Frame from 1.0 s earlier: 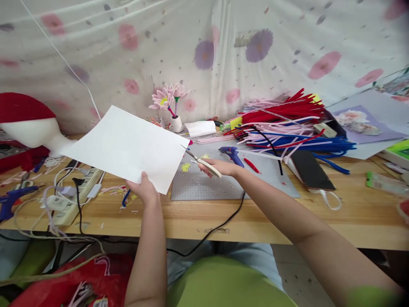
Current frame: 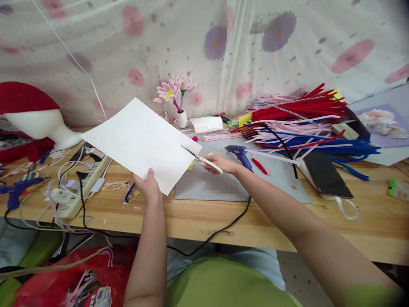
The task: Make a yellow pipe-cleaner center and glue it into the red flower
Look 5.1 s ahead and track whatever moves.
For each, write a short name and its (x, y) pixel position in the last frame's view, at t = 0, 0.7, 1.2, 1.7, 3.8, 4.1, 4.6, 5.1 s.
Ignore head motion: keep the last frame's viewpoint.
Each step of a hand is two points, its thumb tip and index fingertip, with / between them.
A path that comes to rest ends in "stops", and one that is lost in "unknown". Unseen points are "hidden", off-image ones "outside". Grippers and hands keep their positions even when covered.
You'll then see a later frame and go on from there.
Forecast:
white paper sheet: (144, 144) (154, 132) (156, 133) (149, 130) (397, 128) stops
white-handled scissors: (203, 159) (205, 163) (198, 163) (196, 163) (295, 151) (279, 168) (281, 171) (251, 178)
small white paper piece: hidden hidden (178, 171) (172, 194) (172, 194) (174, 193) (191, 168) (196, 161)
left hand: (153, 168)/(138, 164) (138, 148)/(132, 136) (138, 149)/(133, 136) (134, 150)/(127, 138) (176, 188)/(179, 181) (174, 195)/(175, 187) (190, 169)/(187, 169) (198, 167)/(196, 167)
right hand: (199, 165)/(207, 168) (205, 172)/(211, 173) (197, 171)/(204, 170) (197, 174)/(203, 170) (286, 161)/(293, 160) (276, 173)/(285, 172) (278, 175)/(288, 174) (244, 186)/(250, 182)

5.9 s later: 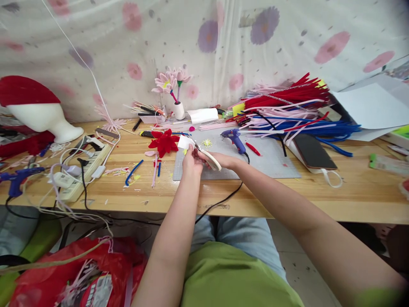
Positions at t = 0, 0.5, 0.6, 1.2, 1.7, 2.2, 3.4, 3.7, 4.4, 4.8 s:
right hand: (195, 156)/(201, 161) (198, 154)/(206, 161) stops

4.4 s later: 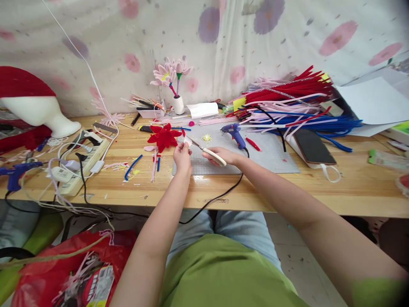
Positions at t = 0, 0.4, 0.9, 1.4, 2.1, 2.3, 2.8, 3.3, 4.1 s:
white-handled scissors: (207, 151) (208, 149) (209, 151) (209, 150) (210, 152) (209, 152) (209, 154) (208, 155) (194, 137)
small white paper piece: (187, 142) (190, 142) (188, 143) (192, 143) (191, 145) (188, 148) (185, 150) (186, 151) (176, 150)
left hand: (188, 141)/(186, 144) (189, 142)/(188, 143) (185, 140)/(184, 142) (192, 143)/(190, 144) (189, 145)/(189, 144) (187, 146)/(187, 145) (184, 147)/(181, 146) (184, 148)/(181, 147) (176, 149)/(173, 150)
right hand: (200, 155)/(209, 158) (200, 154)/(208, 156) (202, 156)/(210, 158) (202, 154)/(210, 157) (203, 157)/(213, 159) (202, 159)/(214, 160) (202, 162)/(215, 162) (203, 163)/(215, 163) (195, 146)/(199, 141)

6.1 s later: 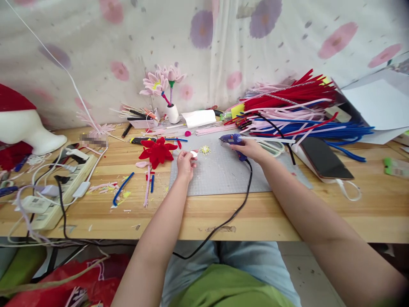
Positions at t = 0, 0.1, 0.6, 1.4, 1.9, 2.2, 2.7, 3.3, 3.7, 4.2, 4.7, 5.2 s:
blue hot glue gun: (234, 142) (233, 140) (226, 143) (229, 141) (224, 145) (223, 146) (224, 145) stops
left hand: (194, 153)/(188, 154) (193, 151)/(189, 152) (196, 150)/(197, 146) (195, 148)/(195, 145) (196, 148)/(199, 149) (197, 148)/(200, 148) (200, 150)/(201, 150) (202, 152)/(202, 152) (200, 151)/(202, 149) (199, 150)/(200, 148) (201, 152)/(203, 149) (202, 152)/(203, 149)
right hand: (228, 146)/(231, 148) (228, 147)/(232, 148) (223, 148)/(224, 155) (225, 145)/(229, 154) (219, 150)/(228, 158) (218, 151)/(227, 159) (218, 150)/(226, 157) (220, 149)/(229, 157) (220, 149)/(229, 156) (220, 151)/(232, 158) (220, 150)/(229, 155) (220, 150)/(228, 155)

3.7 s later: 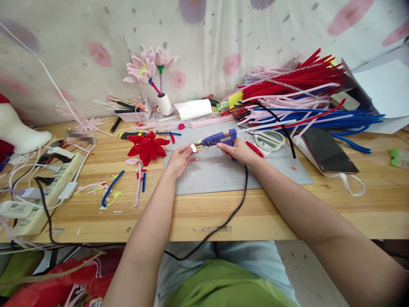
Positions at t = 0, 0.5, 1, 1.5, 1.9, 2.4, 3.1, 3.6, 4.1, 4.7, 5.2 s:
small white paper piece: (194, 148) (192, 147) (194, 148) (195, 149) (195, 149) (194, 149) (194, 148) (193, 147) (194, 144) (198, 140) (198, 140)
blue hot glue gun: (221, 138) (221, 140) (221, 139) (221, 139) (222, 139) (221, 139) (221, 140) (225, 138) (237, 129) (237, 128) (232, 132)
left hand: (194, 147)/(196, 145) (192, 145)/(194, 144) (195, 148)/(196, 145) (195, 148)/(197, 145) (195, 148)/(197, 145) (196, 148)/(197, 145) (195, 148)/(196, 145) (194, 146)/(195, 144) (199, 147)/(195, 138) (200, 147)/(204, 132) (199, 146)/(203, 132)
right hand: (215, 144)/(225, 151) (215, 146)/(228, 153) (215, 145)/(225, 151) (215, 145)/(224, 150) (215, 145)/(223, 150) (216, 145)/(222, 151) (215, 147)/(224, 151) (221, 143)/(225, 152) (232, 131)/(233, 138) (231, 132)/(234, 138) (228, 139)/(233, 140)

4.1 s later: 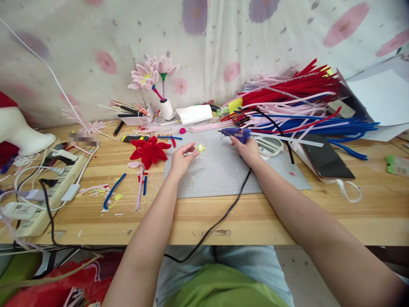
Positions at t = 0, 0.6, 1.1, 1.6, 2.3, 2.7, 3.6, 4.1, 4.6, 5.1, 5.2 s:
left hand: (200, 152)/(196, 143) (201, 151)/(204, 136) (199, 150)/(204, 136) (199, 151)/(204, 138) (200, 151)/(205, 139) (190, 145)/(202, 134) (191, 154)/(201, 142) (188, 155)/(198, 137) (187, 155)/(188, 135) stops
right hand: (232, 136)/(233, 143) (231, 137)/(234, 143) (228, 144)/(233, 145) (229, 144)/(234, 145) (230, 143)/(234, 145) (230, 143)/(235, 144) (230, 143)/(234, 144) (230, 144)/(234, 142) (227, 159)/(229, 156) (204, 152)/(197, 147) (204, 152)/(198, 146)

